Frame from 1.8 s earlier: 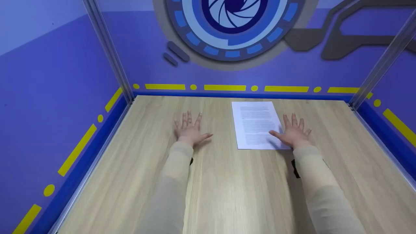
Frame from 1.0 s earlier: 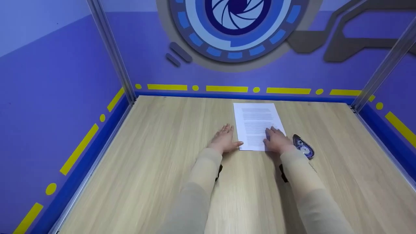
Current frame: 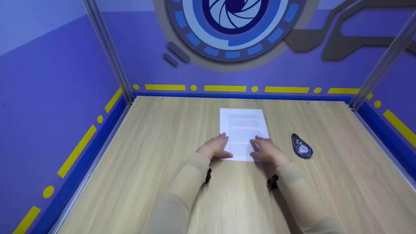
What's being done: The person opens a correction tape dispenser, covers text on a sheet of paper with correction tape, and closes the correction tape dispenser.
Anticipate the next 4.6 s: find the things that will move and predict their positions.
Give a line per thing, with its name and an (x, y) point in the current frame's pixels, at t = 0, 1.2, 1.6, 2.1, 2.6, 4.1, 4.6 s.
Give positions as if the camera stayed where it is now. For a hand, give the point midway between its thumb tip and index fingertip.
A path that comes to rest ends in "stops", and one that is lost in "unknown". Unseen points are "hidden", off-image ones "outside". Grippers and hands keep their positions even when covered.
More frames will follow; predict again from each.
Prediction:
printed sheet of paper: (244, 133) (242, 145) stops
blue correction tape dispenser: (302, 147) (302, 147) (302, 147) (299, 142) (301, 145) (281, 140) (264, 141)
small dark dispenser cap: (294, 135) (294, 135) (294, 135) (294, 135) (294, 136) (271, 131) (251, 132)
left hand: (232, 148) (226, 163) unknown
right hand: (253, 149) (251, 165) (265, 145) (297, 141) (304, 148) (283, 143) (267, 143)

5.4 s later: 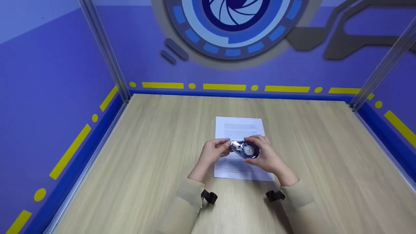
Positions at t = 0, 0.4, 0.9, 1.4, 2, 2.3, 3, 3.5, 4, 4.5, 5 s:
small dark dispenser cap: (230, 143) (230, 145) (232, 146) (233, 147) (232, 146) (233, 147) (231, 145) (224, 143) (212, 139) (200, 138) (194, 141)
left hand: (232, 143) (233, 146) (236, 148) (237, 149) (236, 148) (236, 149) (233, 146) (225, 143) (214, 140) (203, 139) (197, 141)

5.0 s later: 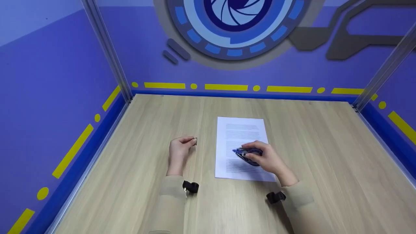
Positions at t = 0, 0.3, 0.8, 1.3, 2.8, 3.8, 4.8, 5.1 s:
blue correction tape dispenser: (249, 155) (248, 156) (247, 156) (246, 157) (243, 158) (233, 156) stops
small dark dispenser cap: (195, 141) (193, 144) (191, 147) (189, 148) stops
left hand: (198, 141) (195, 143) (194, 147) (192, 148) (226, 158) (228, 165) stops
right hand: (246, 153) (245, 155) (244, 156) (244, 157) (241, 159) (235, 158) stops

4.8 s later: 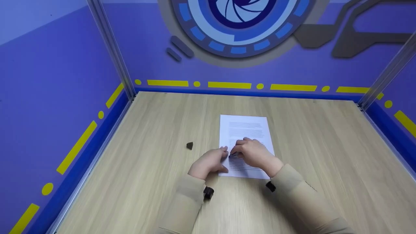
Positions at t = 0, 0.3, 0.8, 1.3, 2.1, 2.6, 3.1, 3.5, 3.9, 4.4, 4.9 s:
right hand: (237, 156) (237, 157) (236, 157) (236, 157) (238, 156) (239, 157) (240, 157) (242, 157) (243, 156) stops

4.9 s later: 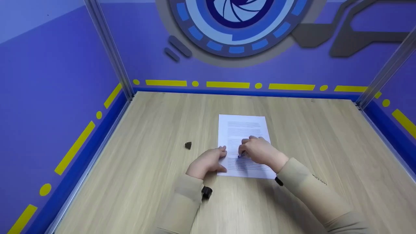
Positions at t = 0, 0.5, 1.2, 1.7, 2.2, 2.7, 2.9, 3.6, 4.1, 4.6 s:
blue correction tape dispenser: (242, 154) (244, 154) (246, 154) (247, 154) (248, 154) (249, 155) (251, 155) (254, 155) stops
right hand: (245, 156) (247, 156) (249, 156) (249, 156) (250, 156) (252, 157) (253, 156) (255, 156) stops

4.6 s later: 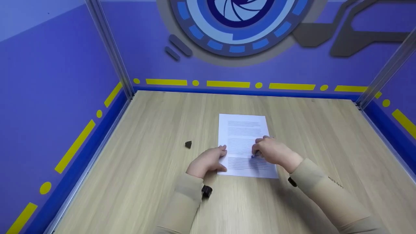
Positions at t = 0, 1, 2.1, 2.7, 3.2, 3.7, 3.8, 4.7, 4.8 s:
blue correction tape dispenser: (257, 154) (260, 154) (263, 154) (265, 154) (267, 154) (268, 155) (269, 154) stops
right hand: (258, 156) (261, 156) (264, 156) (266, 157) (269, 157) (271, 156) (271, 156) stops

